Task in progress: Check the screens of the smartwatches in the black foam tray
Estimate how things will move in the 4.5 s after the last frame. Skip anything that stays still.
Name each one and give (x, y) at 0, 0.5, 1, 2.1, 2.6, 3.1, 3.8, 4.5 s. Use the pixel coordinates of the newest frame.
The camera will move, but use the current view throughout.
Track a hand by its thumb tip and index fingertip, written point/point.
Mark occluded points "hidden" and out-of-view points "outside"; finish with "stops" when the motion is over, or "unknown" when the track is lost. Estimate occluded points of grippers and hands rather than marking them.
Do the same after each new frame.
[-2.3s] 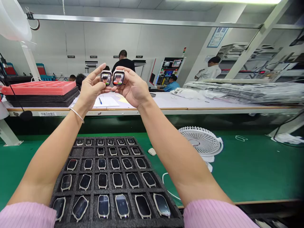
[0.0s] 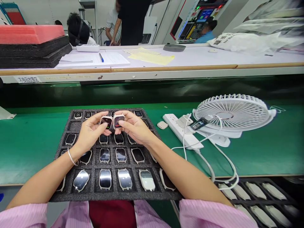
smartwatch with silver case: (106, 122) (106, 121) (105, 122) (103, 113) (98, 88) (100, 134) (78, 128) hidden
smartwatch with silver case: (119, 121) (118, 121) (117, 121) (117, 114) (115, 85) (111, 132) (95, 130) (90, 125)
left hand: (109, 124)/(108, 113) (108, 125)/(107, 112) (106, 123)/(106, 113) (102, 115)/(103, 105) (95, 90)/(99, 73) (101, 132)/(103, 126) (82, 134)/(80, 121) (93, 125)/(93, 120)
right hand: (119, 122)/(115, 115) (118, 126)/(115, 115) (118, 127)/(114, 115) (119, 107)/(114, 106) (115, 80)/(113, 75) (108, 131)/(109, 126) (94, 140)/(90, 125) (111, 121)/(116, 119)

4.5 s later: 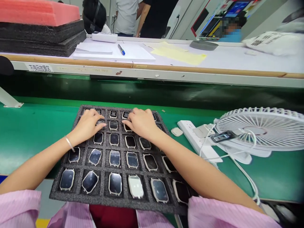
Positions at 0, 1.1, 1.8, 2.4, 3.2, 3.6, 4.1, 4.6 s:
smartwatch with silver case: (114, 125) (113, 121) (110, 119) (111, 121) (112, 122) stops
left hand: (104, 124)/(103, 118) (117, 125)/(116, 120) (115, 122)/(114, 114) (116, 124)/(115, 115) (116, 126)/(116, 117) (118, 127)/(117, 118) stops
right hand: (122, 122)/(128, 120) (121, 128)/(119, 121) (129, 125)/(121, 116) (130, 127)/(120, 118) (131, 128)/(120, 119) stops

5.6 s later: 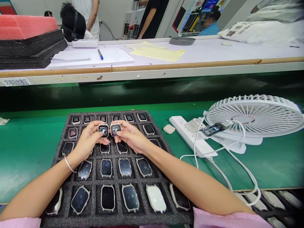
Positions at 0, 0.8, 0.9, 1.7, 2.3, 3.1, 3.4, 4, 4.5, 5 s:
smartwatch with silver case: (103, 130) (104, 131) (104, 132) (105, 133) (106, 133) (105, 131) (105, 130) (99, 179) (102, 130) (106, 134)
smartwatch with silver case: (115, 130) (116, 131) (116, 130) (117, 132) (117, 131) (116, 131) (116, 128) outside (117, 130) (119, 129)
left hand: (105, 132)/(104, 125) (106, 134)/(105, 126) (107, 134)/(105, 126) (105, 129)/(106, 126) (105, 134)/(107, 127) (107, 133)/(106, 125) (112, 139)/(110, 120) (118, 214)/(113, 144) (110, 133)/(104, 123) (107, 127)/(108, 124)

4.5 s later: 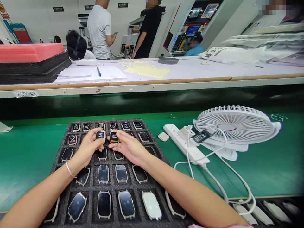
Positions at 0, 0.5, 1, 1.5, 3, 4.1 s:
smartwatch with silver case: (100, 136) (103, 140) (103, 139) (105, 136) (105, 137) (106, 138)
left hand: (107, 139)/(102, 130) (105, 133)/(105, 131) (104, 134)/(105, 132) (107, 143)/(106, 127) (107, 143)/(105, 129) (106, 141)/(108, 130)
right hand: (114, 133)/(112, 131) (117, 131)/(114, 129) (115, 140)/(114, 132) (116, 142)/(115, 130) (117, 143)/(114, 129) (115, 141)/(115, 131)

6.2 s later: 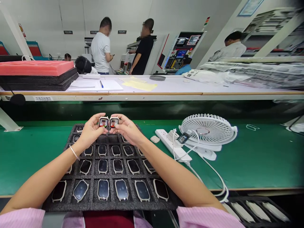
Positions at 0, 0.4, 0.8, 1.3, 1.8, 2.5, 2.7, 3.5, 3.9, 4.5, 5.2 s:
smartwatch with silver case: (103, 122) (104, 97) (104, 82) (104, 80) (104, 74) (104, 123) (103, 126) (105, 131) (102, 135) (102, 136) (102, 137)
smartwatch with silver case: (114, 123) (117, 99) (120, 84) (119, 81) (120, 76) (114, 123) (114, 126) (115, 132) (115, 134) stops
left hand: (106, 128)/(105, 114) (108, 104)/(105, 83) (111, 89)/(104, 62) (111, 86)/(106, 57) (113, 79)/(106, 47) (108, 129)/(105, 113) (108, 128)/(106, 118) (106, 132)/(107, 123) (104, 136)/(103, 128) (102, 133)/(104, 127) (104, 134)/(105, 129)
right hand: (114, 127)/(112, 117) (121, 92)/(116, 90) (121, 89)/(118, 70) (120, 89)/(117, 66) (123, 81)/(119, 59) (115, 129)/(112, 118) (115, 128)/(111, 121) (115, 136)/(112, 127) (115, 135)/(114, 129) (114, 139)/(112, 130) (114, 135)/(113, 129)

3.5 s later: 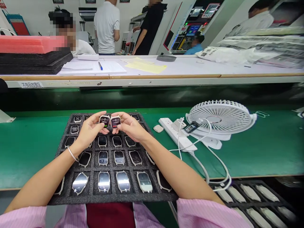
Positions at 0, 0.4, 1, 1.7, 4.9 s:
smartwatch with silver case: (105, 121) (101, 125) (101, 126) (101, 127) (99, 129)
smartwatch with silver case: (115, 122) (114, 123) (114, 125) (114, 125) (113, 129)
left hand: (106, 124)/(106, 113) (103, 127)/(102, 118) (101, 124)/(103, 117) (103, 125)/(105, 120) unknown

